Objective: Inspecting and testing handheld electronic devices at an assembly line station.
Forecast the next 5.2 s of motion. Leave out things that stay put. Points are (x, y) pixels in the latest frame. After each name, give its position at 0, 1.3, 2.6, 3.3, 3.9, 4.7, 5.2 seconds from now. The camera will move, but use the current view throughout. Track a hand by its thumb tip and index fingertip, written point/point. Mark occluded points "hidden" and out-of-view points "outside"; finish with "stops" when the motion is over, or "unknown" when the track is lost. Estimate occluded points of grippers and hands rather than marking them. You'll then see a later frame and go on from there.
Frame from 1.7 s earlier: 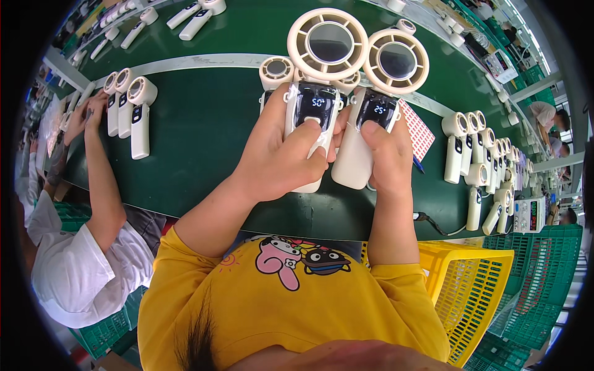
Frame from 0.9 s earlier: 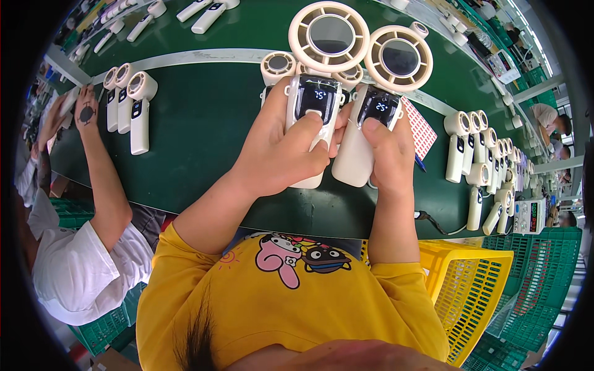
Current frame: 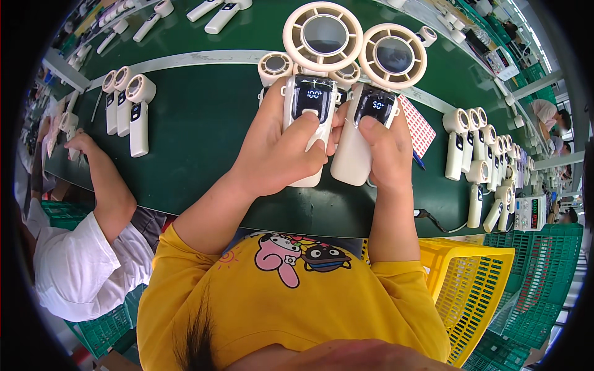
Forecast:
white handheld fan: (312, 96) (315, 99) (242, 98) (214, 97) stops
white handheld fan: (373, 106) hidden (363, 95) (363, 94) (334, 105) stops
white handheld fan: (342, 91) (342, 91) (342, 91) (314, 91) (305, 88) stops
white charging cable: (370, 184) (370, 184) (370, 184) (370, 184) (370, 184) (370, 184) (358, 181)
left hand: (305, 137)/(316, 84) (306, 139)/(318, 82) (242, 98)/(231, 92) (320, 130)/(323, 125) (332, 149)/(341, 134) (207, 101)/(206, 100) (234, 236)/(242, 236)

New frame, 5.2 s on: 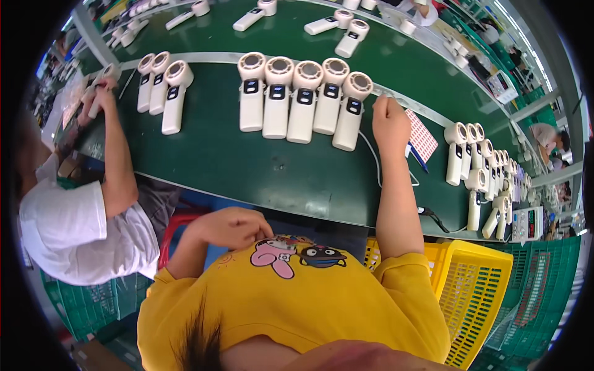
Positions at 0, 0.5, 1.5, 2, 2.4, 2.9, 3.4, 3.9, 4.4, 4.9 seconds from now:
white handheld fan: (352, 110) (352, 110) (352, 110) (359, 114) (384, 134) (390, 147) (236, 66) (166, 164) (364, 110) (366, 120)
white charging cable: (376, 162) (364, 148) (385, 182) (385, 172) (420, 145) (430, 173) (431, 182) (428, 162) (381, 129) (373, 136)
left hand: (251, 222)/(258, 223) (245, 284)/(245, 281) (257, 243)/(255, 245) (362, 137)/(349, 131) (372, 165)/(363, 147) (368, 180)/(376, 150) (215, 108)/(231, 72) (83, 192)/(112, 55) (350, 118)/(355, 102) (354, 137)/(352, 102)
right hand: (380, 103)/(379, 116) (402, 119)/(391, 126) (365, 137)/(368, 138) (373, 123)/(366, 128) (431, 110)/(418, 102) (429, 129)/(407, 118) (381, 133)/(364, 133) (362, 148)/(353, 155) (375, 140)/(379, 158) (364, 147)/(368, 161)

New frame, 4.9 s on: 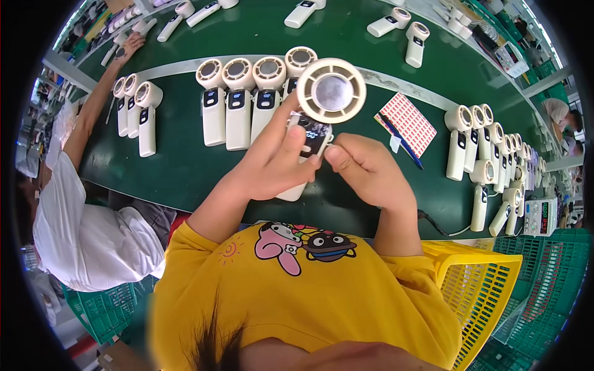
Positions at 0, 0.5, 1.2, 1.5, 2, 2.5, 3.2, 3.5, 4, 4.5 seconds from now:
white handheld fan: (311, 133) (313, 132) (198, 344) (368, 73) (432, 42) stops
white handheld fan: (296, 79) (296, 79) (296, 79) (296, 79) (307, 85) (339, 93) (342, 155) (111, 166) (89, 302) (321, 116)
white charging cable: (329, 147) (331, 138) (378, 193) (388, 207) (380, 183) (366, 162) (414, 175) (410, 174) (403, 174) (375, 198)
left hand: (312, 147)/(312, 100) (305, 156)/(311, 100) (152, 323)/(81, 209) (366, 64)/(371, 61) (318, 91)/(304, 91) (342, 127)/(330, 126) (318, 184)/(336, 140) (124, 174)/(129, 121) (100, 289)/(66, 151) (305, 129)/(332, 115)
right hand: (329, 155)/(337, 168) (334, 155)/(329, 156) (345, 145)/(339, 149) (396, 191)/(387, 195) (375, 134)/(365, 136) (403, 98)/(391, 94) (387, 123)/(390, 98) (358, 121)/(354, 109) (336, 126)/(334, 123) (350, 140)/(349, 151)

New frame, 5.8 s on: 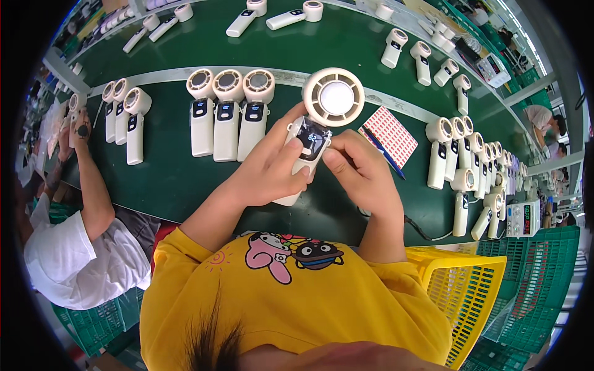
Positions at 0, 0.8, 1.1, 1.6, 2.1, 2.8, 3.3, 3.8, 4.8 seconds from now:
white handheld fan: (314, 137) (95, 282) (251, 77) (423, 45) stops
white charging cable: (362, 211) (380, 178) (357, 180) stops
white handheld fan: (445, 72) (445, 72) (445, 72) (445, 72) (445, 72) (470, 75) (458, 30) (266, 74) (292, 129)
white handheld fan: (462, 94) (462, 94) (462, 94) (462, 94) (477, 89) (478, 90) (476, 33) (321, 87) (350, 114)
left hand: (304, 172)/(313, 121) (68, 219)/(58, 148) (187, 125)/(220, 66) (372, 67)/(367, 67) (378, 81)/(379, 78) (385, 85)/(385, 85) (394, 80)/(386, 78) (289, 92)/(283, 76) (283, 157)/(290, 107)
right hand: (328, 154)/(325, 154) (304, 145)/(306, 148) (375, 75)/(374, 81) (480, 110)/(480, 111) (459, 101)/(461, 103) (460, 107)/(469, 116) (429, 51)/(423, 57) (330, 121)/(328, 97) (342, 141)/(338, 120)

